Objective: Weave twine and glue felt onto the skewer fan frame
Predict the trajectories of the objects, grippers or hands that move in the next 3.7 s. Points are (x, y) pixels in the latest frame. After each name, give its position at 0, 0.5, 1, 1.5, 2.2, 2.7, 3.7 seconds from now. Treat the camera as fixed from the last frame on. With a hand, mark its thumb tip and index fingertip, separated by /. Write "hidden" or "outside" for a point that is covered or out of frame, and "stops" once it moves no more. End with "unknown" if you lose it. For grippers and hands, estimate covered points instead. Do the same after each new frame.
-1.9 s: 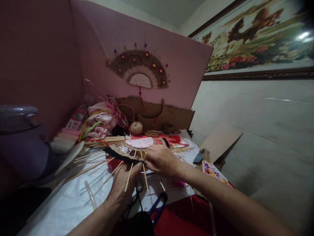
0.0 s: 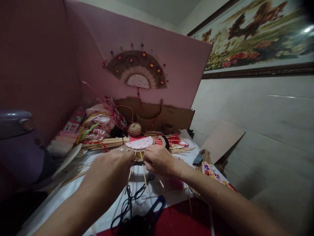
floral hot glue gun: (211, 171) (211, 171) (211, 171) (216, 175) (217, 172) (187, 168) (156, 169)
right hand: (146, 161)/(146, 161) (145, 164)/(146, 163) (148, 162)/(148, 162) (218, 166)/(214, 164) (222, 177)/(216, 168) (186, 182)/(189, 185) (155, 178)/(168, 184)

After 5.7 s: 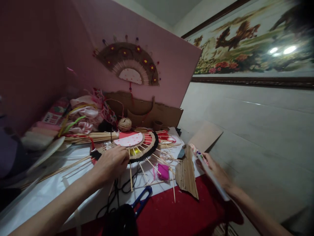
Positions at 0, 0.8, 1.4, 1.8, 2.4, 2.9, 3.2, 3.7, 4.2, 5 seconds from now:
skewer fan frame with woven twine: (129, 147) (129, 148) (129, 146) (129, 146) (130, 146) (130, 146) (131, 144) (133, 141) (132, 145) (131, 142)
floral hot glue gun: (199, 157) (191, 166) stops
left hand: (125, 158)/(126, 164) (127, 159)/(128, 164) (127, 158)/(129, 162) (130, 158)/(130, 163) (131, 158)/(131, 163) (131, 161)/(131, 167) (127, 146)/(126, 149) (124, 155)/(127, 156) (130, 158)/(131, 155) (128, 155)/(129, 151)
right hand: (197, 159)/(194, 157) (152, 157)/(148, 156) (138, 160)/(135, 157) (138, 158)/(134, 154) (136, 159)/(135, 157) (136, 161)/(134, 160) (137, 158)/(136, 158) (139, 153)/(138, 154) (137, 164)/(138, 164) (139, 166)/(133, 163)

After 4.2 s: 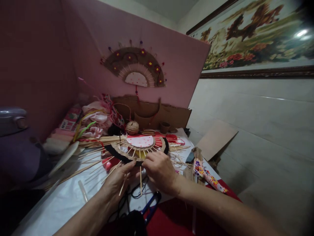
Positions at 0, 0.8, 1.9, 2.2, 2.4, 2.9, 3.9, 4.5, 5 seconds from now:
left hand: (138, 163)/(139, 160) (136, 160)/(137, 156) (136, 161)/(136, 155) (136, 161)/(136, 154) (136, 161)/(136, 154) (136, 160)/(137, 155) stops
right hand: (145, 169)/(146, 169) (147, 171)/(141, 168) (147, 170)/(140, 167) (147, 172)/(139, 169) (147, 173)/(139, 170) (147, 168)/(141, 166) (151, 170)/(142, 160) (149, 177)/(139, 163) (159, 175)/(155, 162)

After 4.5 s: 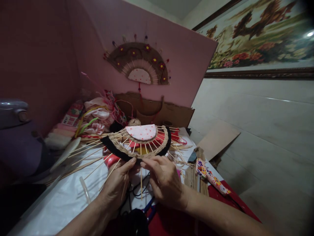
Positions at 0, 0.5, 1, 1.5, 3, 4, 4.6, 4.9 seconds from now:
left hand: (138, 158)/(139, 155) (137, 157)/(138, 155) (137, 158)/(139, 155) (135, 157)/(135, 153) (137, 163)/(135, 156) (138, 161)/(136, 168) (136, 161)/(133, 168) (136, 161)/(134, 169)
right hand: (152, 175)/(142, 161) (163, 174)/(160, 161) (148, 166)/(142, 157) (167, 172)/(163, 170) (154, 156)/(148, 153) (162, 166)/(151, 158) (152, 169)/(150, 166) (148, 166)/(148, 166)

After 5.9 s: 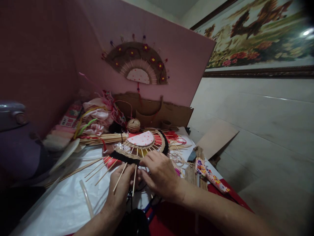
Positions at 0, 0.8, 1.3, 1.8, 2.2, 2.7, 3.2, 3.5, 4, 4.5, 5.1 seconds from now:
skewer fan frame with woven twine: (140, 148) (140, 148) (140, 148) (140, 147) (140, 147) (141, 147) (141, 147) (142, 146) (147, 144) (147, 149) (149, 149)
left hand: (138, 163)/(138, 171) (138, 173)/(138, 178) (138, 165)/(138, 172) (139, 166)/(138, 172) (137, 164)/(138, 171) (139, 163)/(139, 168) (141, 166)/(138, 169) (139, 167)/(138, 170) (128, 173)/(142, 158) unknown
right hand: (142, 170)/(142, 167) (139, 169)/(141, 168) (139, 167)/(140, 164) (139, 163)/(141, 163) (140, 161)/(141, 162) (140, 163)/(142, 163) (140, 162)/(141, 163) (142, 160)/(143, 161) (150, 156)/(150, 156) (147, 164)/(147, 163) (148, 163)/(148, 162)

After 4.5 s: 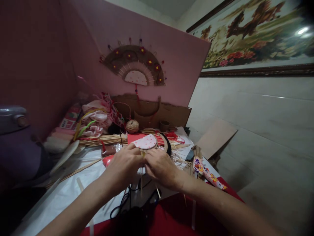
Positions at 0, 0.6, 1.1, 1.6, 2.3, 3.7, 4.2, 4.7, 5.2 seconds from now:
floral hot glue gun: (202, 169) (202, 169) (204, 168) (203, 169) (229, 162) (153, 161) stops
right hand: (145, 164)/(145, 162) (146, 162)/(146, 162) (214, 167)/(210, 167) (208, 172)/(203, 166) (218, 167)/(214, 165) (152, 174)/(158, 180) (152, 175)/(159, 182) stops

